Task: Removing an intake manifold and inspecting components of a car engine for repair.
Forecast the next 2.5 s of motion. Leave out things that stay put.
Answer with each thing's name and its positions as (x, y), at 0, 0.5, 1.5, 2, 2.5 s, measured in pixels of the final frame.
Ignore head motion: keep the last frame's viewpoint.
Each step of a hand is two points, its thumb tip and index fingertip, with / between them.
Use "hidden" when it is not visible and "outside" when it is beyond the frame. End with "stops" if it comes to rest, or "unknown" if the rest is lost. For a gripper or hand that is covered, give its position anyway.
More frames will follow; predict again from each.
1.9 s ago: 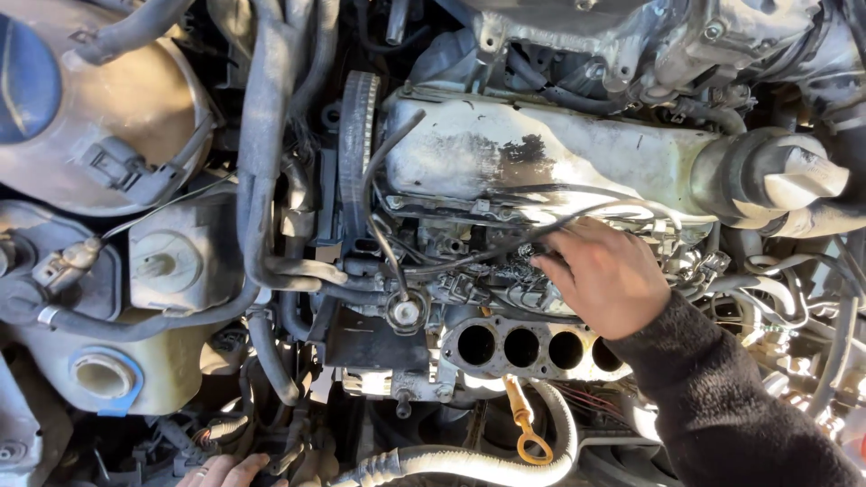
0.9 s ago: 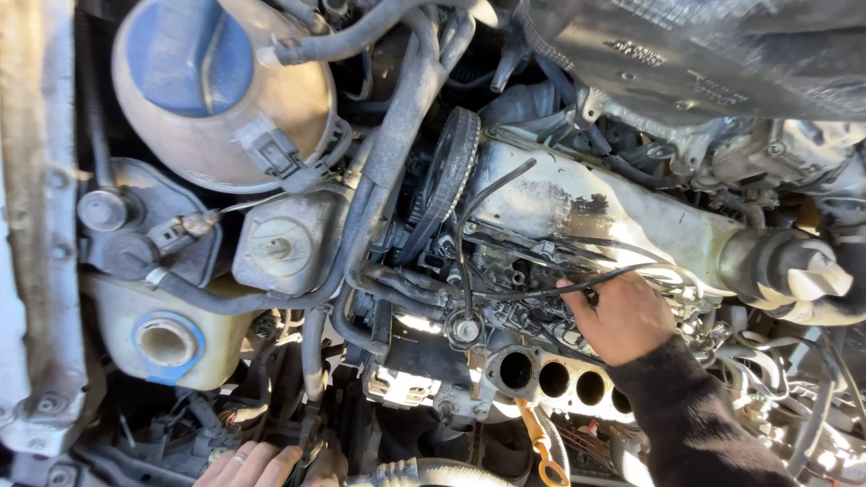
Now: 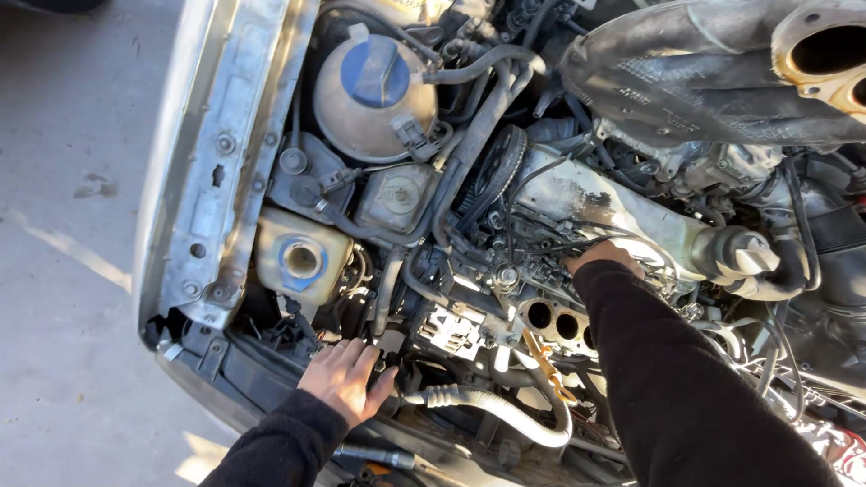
left hand: (389, 368)/(374, 352) (391, 364)/(375, 348) (406, 380)/(384, 366) (455, 403)/(440, 366) outside
right hand: (564, 261)/(598, 268) (562, 255)/(592, 259) (587, 236)/(618, 239) unknown

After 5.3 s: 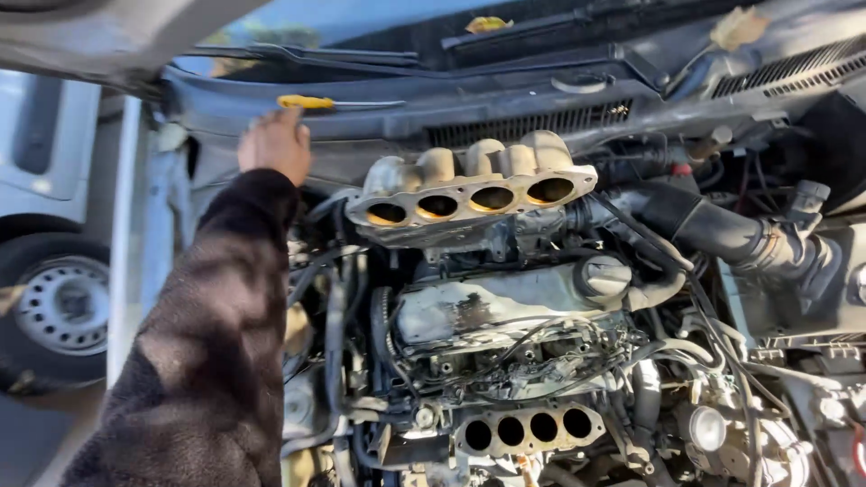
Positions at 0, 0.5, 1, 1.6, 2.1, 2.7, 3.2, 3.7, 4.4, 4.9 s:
yellow-handled screwdriver: (332, 103) (337, 105) (187, 358) outside outside (359, 407) (317, 415) (326, 464) (339, 454) (366, 416)
fuel injector wiring harness with black connectors: (498, 377) (498, 377) (498, 377) (498, 377) (498, 377) (498, 377) (498, 377) (487, 375) (480, 388) (479, 389)
left hand: (304, 132)/(296, 117) (324, 101)/(315, 99) (184, 373)/(179, 367) outside outside (350, 427)/(342, 415) (311, 436)/(298, 422) outside/(310, 478) (333, 478)/(322, 467) (354, 439)/(348, 418)

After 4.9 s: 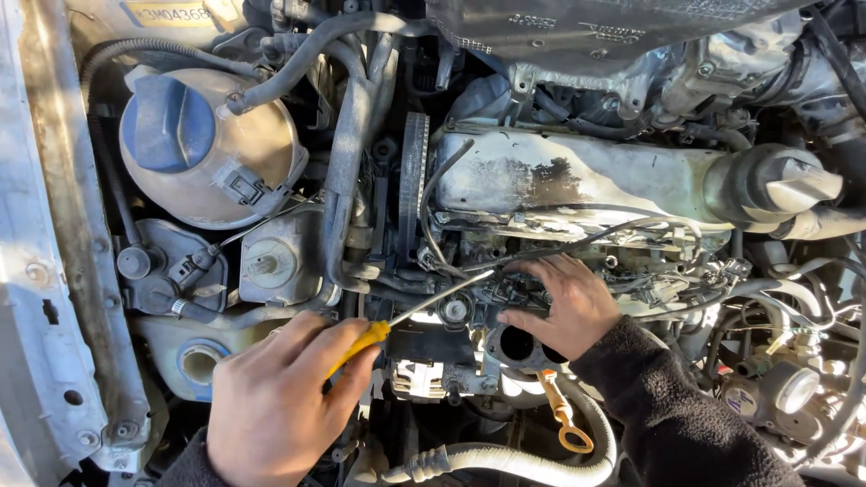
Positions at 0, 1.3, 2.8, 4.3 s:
yellow-handled screwdriver: (387, 325) (442, 277) hidden hidden
left hand: (362, 354)/(357, 324) (415, 289)/(420, 271) (429, 293)/(416, 298) (461, 269)/(427, 307)
right hand: (500, 319)/(516, 266) (482, 314)/(509, 287) (496, 244)/(502, 255) (493, 261)/(514, 275)

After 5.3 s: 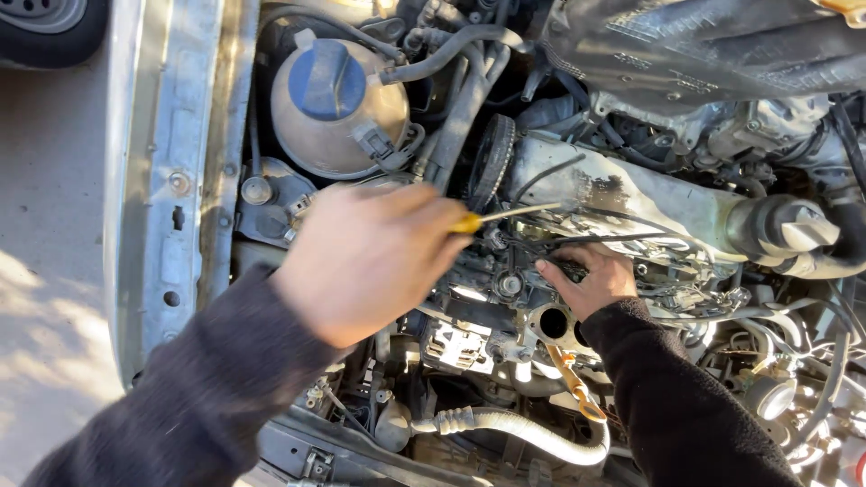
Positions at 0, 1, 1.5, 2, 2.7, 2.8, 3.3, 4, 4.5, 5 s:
yellow-handled screwdriver: (478, 221) (501, 291) (570, 258) (576, 259) (574, 259) (574, 259) (572, 261) (600, 247) (597, 265) (574, 270)
left hand: (455, 226)/(444, 224) (483, 316)/(482, 280) (545, 265)/(563, 243) (553, 260)/(555, 257) (548, 252)/(564, 245) (553, 260)/(561, 253) (555, 254)/(556, 253) (591, 263)/(580, 261) (642, 256)/(609, 286) (614, 249)/(581, 287)
right hand: (539, 267)/(559, 262) (527, 315)/(556, 270) (530, 311)/(548, 278) (522, 308)/(537, 282) (522, 310)/(542, 277) (525, 310)/(543, 277) (522, 312)/(546, 275) (519, 313)/(546, 280) (537, 302)/(555, 277) (529, 315)/(541, 288)

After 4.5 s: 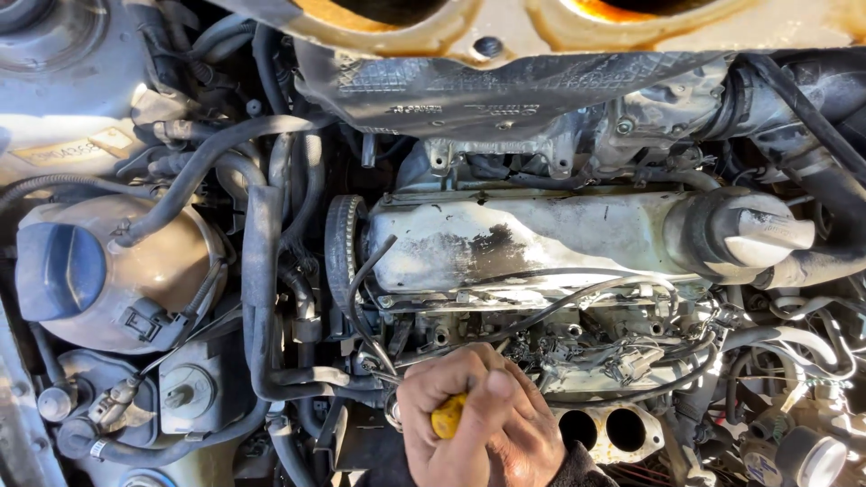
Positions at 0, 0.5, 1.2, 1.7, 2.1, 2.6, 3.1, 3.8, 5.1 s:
yellow-handled screwdriver: (451, 413) (429, 422) (434, 422) (433, 419) outside outside outside outside outside
fuel injector wiring harness with black connectors: hidden hidden hidden hidden hidden hidden (508, 391) (519, 389) (530, 378)
left hand: (509, 380)/(481, 433) (472, 376)/(454, 434) (428, 375)/(440, 434) (420, 374)/(445, 432) (453, 479)/outside outside (54, 342)/outside (118, 177)/(11, 166) (126, 182)/(29, 187)
right hand: (451, 417)/(457, 384) (458, 424)/(457, 389) (465, 412)/(479, 354) (461, 419)/(480, 357) (463, 417)/(512, 349) (470, 392)/(541, 349) (468, 397)/(499, 364) (474, 395)/(509, 377) (503, 395)/(517, 373)

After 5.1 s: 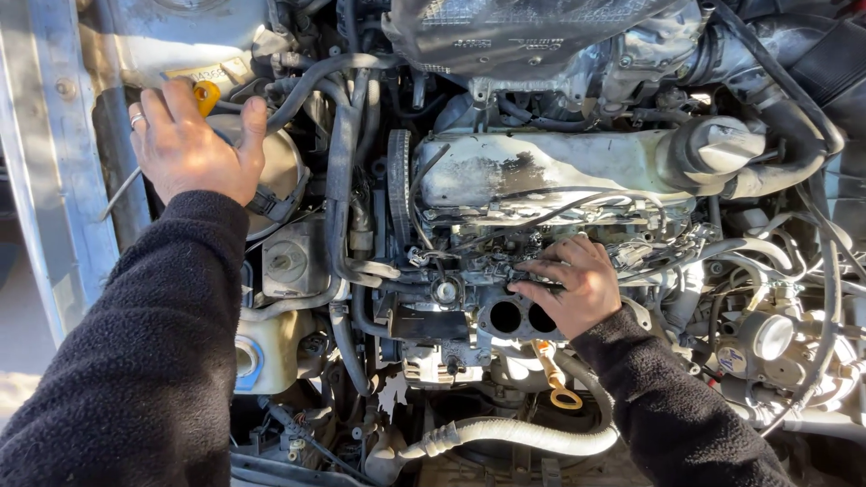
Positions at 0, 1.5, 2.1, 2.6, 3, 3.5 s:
yellow-handled screwdriver: (160, 146) (163, 149) (165, 148) (162, 146) (394, 267) (410, 256)
fuel injector wiring harness with black connectors: (536, 275) (522, 283) (520, 281) (522, 277) stops
left hand: (252, 99)/(193, 96) (255, 102)/(196, 95) (248, 101)/(199, 98) (242, 106)/(194, 91) (447, 274)/(461, 251) (456, 277)/(476, 258)

